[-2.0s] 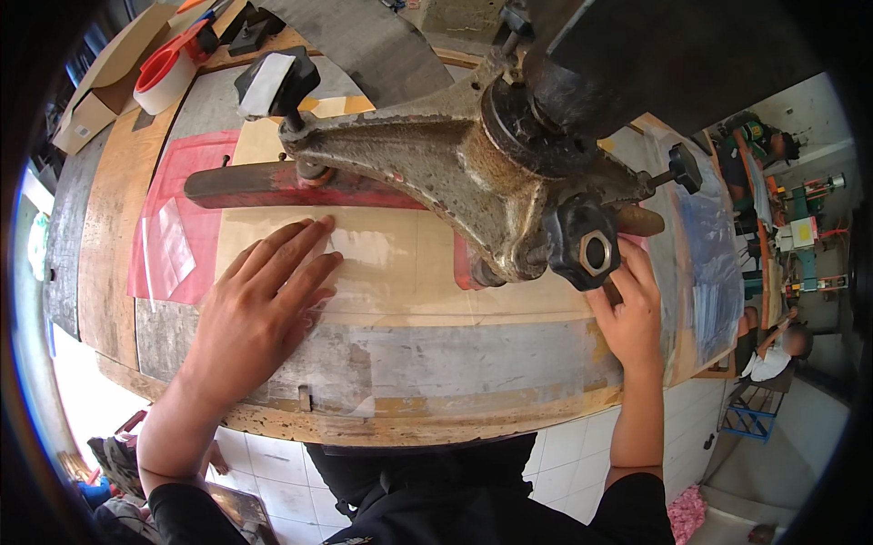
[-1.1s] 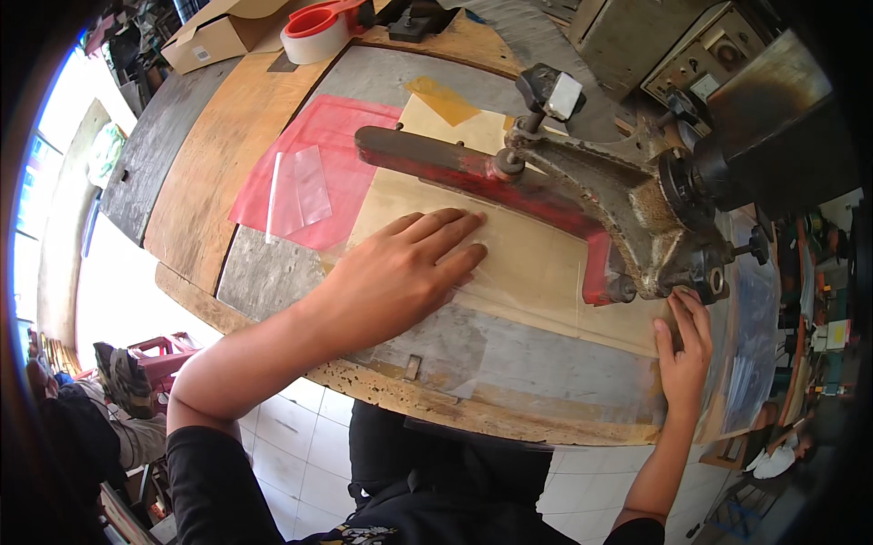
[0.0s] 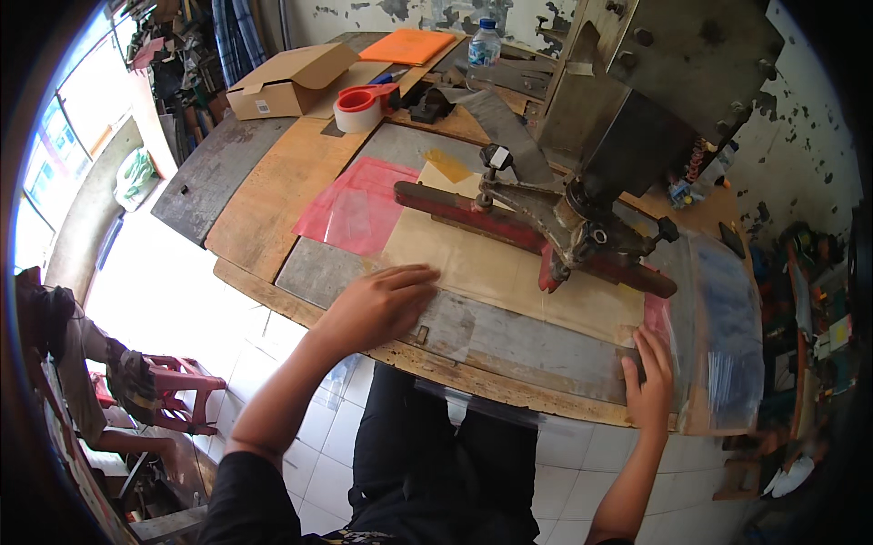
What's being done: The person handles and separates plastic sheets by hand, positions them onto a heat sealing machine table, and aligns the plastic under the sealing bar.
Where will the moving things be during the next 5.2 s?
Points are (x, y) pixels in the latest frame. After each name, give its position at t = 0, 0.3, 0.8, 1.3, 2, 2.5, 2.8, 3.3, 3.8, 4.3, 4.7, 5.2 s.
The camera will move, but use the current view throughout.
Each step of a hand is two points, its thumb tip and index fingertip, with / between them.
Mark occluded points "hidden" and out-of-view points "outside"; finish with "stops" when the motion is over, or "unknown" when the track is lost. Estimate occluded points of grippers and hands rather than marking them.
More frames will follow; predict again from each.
clear plastic sheet: (525, 334) (525, 334) (525, 334) (525, 334) (525, 334) (525, 334) (525, 334) (525, 334) (525, 334) (523, 330) (515, 371) (516, 363)
left hand: (422, 305)/(432, 288) (395, 311)/(397, 290) (387, 305)/(388, 293) (386, 303)/(387, 295) (386, 302)/(387, 296) (386, 303)/(387, 297) (387, 300)/(386, 296) (389, 299)/(388, 294) (390, 301)/(389, 296) (388, 301)/(385, 296) (418, 317)/(416, 291) (452, 310)/(451, 269)
right hand: (630, 357)/(638, 333) (639, 404)/(645, 379) (632, 416)/(641, 388) (632, 416)/(640, 389) (633, 415)/(640, 389) (632, 414)/(639, 389) (633, 411)/(639, 387) (630, 407)/(633, 388) (592, 365)/(601, 343) (592, 323)/(594, 311) (592, 392)/(593, 383) (613, 362)/(625, 341)

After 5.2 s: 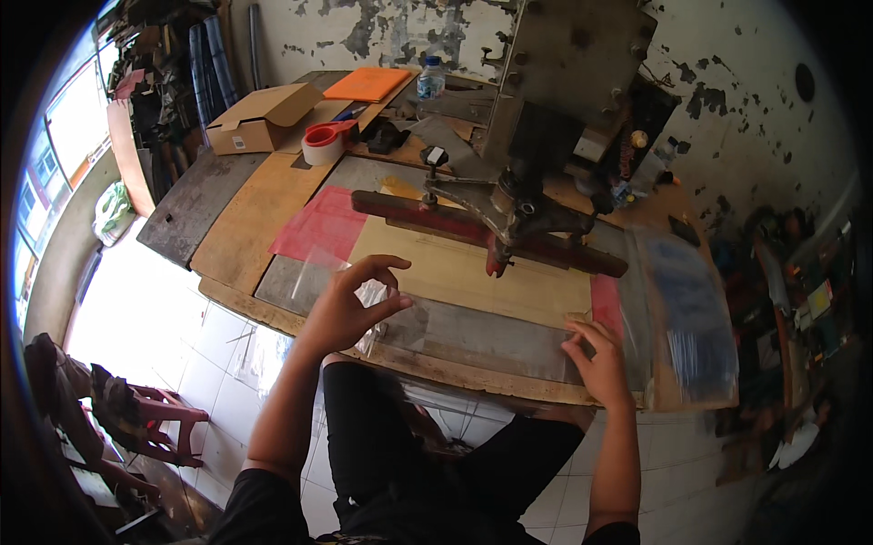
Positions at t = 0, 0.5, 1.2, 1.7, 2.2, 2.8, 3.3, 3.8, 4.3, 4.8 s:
clear plastic sheet: (471, 347) (463, 367) (494, 393) (489, 372) (456, 341) (466, 351) stops
left hand: (408, 302)/(405, 267) (363, 273)/(363, 250) (378, 301)/(380, 302) (385, 309)/(398, 274) (388, 295)/(381, 281) (378, 295)/(371, 284) stops
right hand: (568, 346)/(577, 326) (586, 363)/(585, 358) (656, 343)/(649, 378) (628, 338)/(631, 368) (581, 339)/(595, 339) (585, 338)/(598, 343) stops

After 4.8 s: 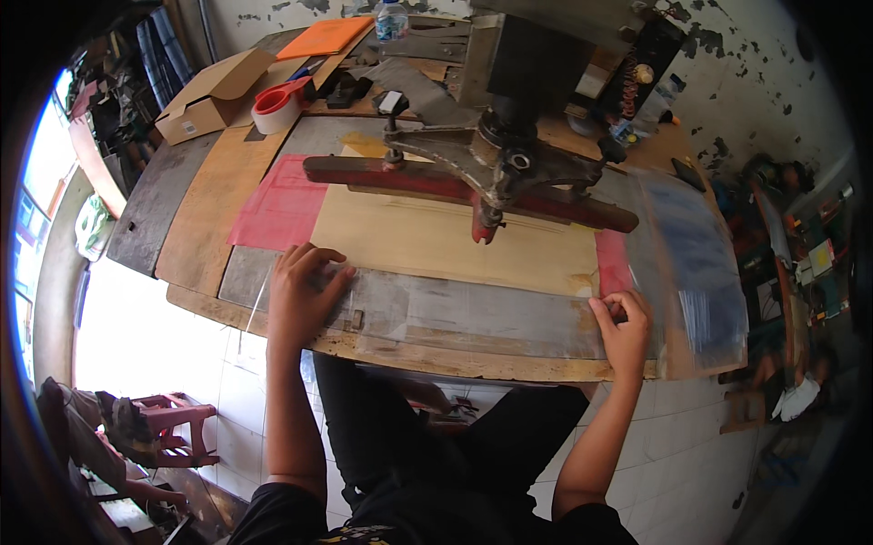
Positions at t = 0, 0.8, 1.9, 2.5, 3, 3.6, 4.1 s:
clear plastic sheet: (456, 332) (445, 328) (477, 460) (467, 413) (442, 420) (463, 425) (473, 443)
left hand: (347, 272)/(337, 263) (348, 273)/(338, 268) (268, 429)/(261, 425) (367, 371)/(385, 383) (374, 375)/(415, 384) (387, 411)/(405, 426) (421, 457)/(424, 440)
right hand: (594, 302)/(607, 308) (598, 300)/(612, 309) (690, 450)/(709, 423) (596, 363)/(621, 324) (511, 406)/(504, 392) (535, 424)/(520, 417) (543, 465)/(529, 469)

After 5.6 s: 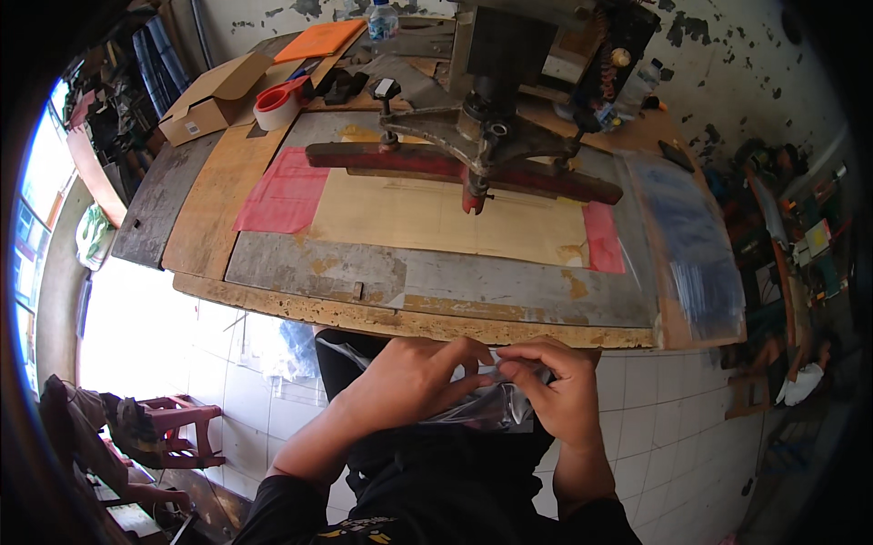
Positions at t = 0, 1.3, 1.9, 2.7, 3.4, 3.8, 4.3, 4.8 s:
clear plastic sheet: (471, 395) (478, 393) (485, 389) (470, 328) (462, 335) (499, 306) (602, 364) (569, 351)
left hand: (485, 384)/(484, 362) (465, 384)/(467, 370) (454, 381)/(456, 367) (387, 249)/(384, 222) (377, 242)/(368, 213) (375, 260)/(344, 216) (504, 501)/(493, 466) (477, 382)/(453, 357)
right hand: (503, 369)/(504, 349) (523, 358)/(522, 349) (543, 347)/(543, 342) (565, 253)/(563, 258) (572, 262)/(571, 260) (656, 310)/(653, 298) (724, 403)/(746, 370) (761, 389)/(771, 376)

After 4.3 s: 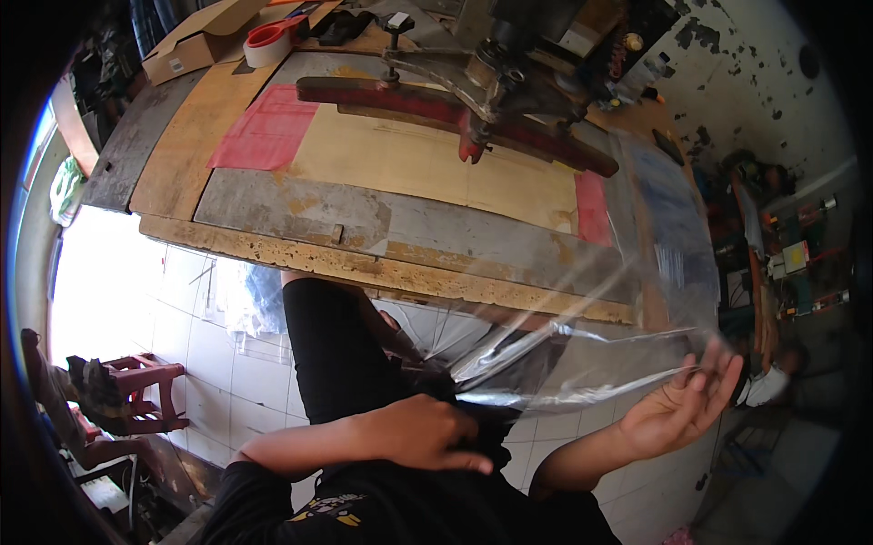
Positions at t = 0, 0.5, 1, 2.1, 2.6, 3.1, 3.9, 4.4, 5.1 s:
clear plastic sheet: (587, 334) (565, 313) (552, 350) (438, 373) (481, 376) (476, 368) (465, 352) (469, 345) (465, 304)
left hand: (482, 471)/(468, 433) (460, 341)/(437, 312) (398, 268)/(403, 257) (406, 331)/(421, 337) (468, 368)/(465, 349) (462, 359)/(461, 344) (396, 340)/(399, 326) (388, 337)/(410, 321) (384, 239)/(387, 210)
right hand: (708, 385)/(729, 356) (752, 372)/(759, 362) (768, 351)/(762, 337) (521, 363)/(522, 368) (576, 343)/(572, 329) (479, 360)/(484, 327) (528, 314)/(531, 304) (535, 308)/(537, 301) (584, 246)/(580, 248)

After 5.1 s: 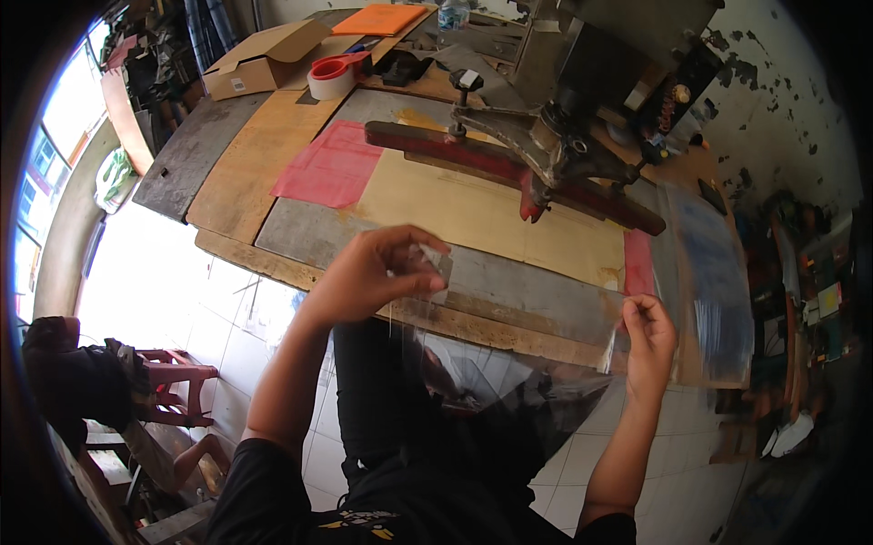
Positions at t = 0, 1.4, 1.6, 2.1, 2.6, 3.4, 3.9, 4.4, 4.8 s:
clear plastic sheet: (511, 354) (518, 343) (516, 330) (511, 348) (514, 355) (514, 356) (517, 358) stops
left hand: (442, 290)/(446, 261) (440, 268)/(438, 251) (430, 279)/(436, 255) (419, 268)/(424, 272) (437, 287)/(436, 282) (437, 279)/(452, 277) (442, 283)/(455, 281) (446, 287)/(455, 284) (451, 290)/(458, 287)
right hand: (627, 303)/(624, 304) (623, 299)/(618, 305) (628, 312)/(623, 313) (627, 336)/(622, 318) (616, 342)/(617, 331) (617, 348)/(622, 343) (620, 347)/(625, 346) (628, 348)/(628, 347) (630, 349)/(631, 346)

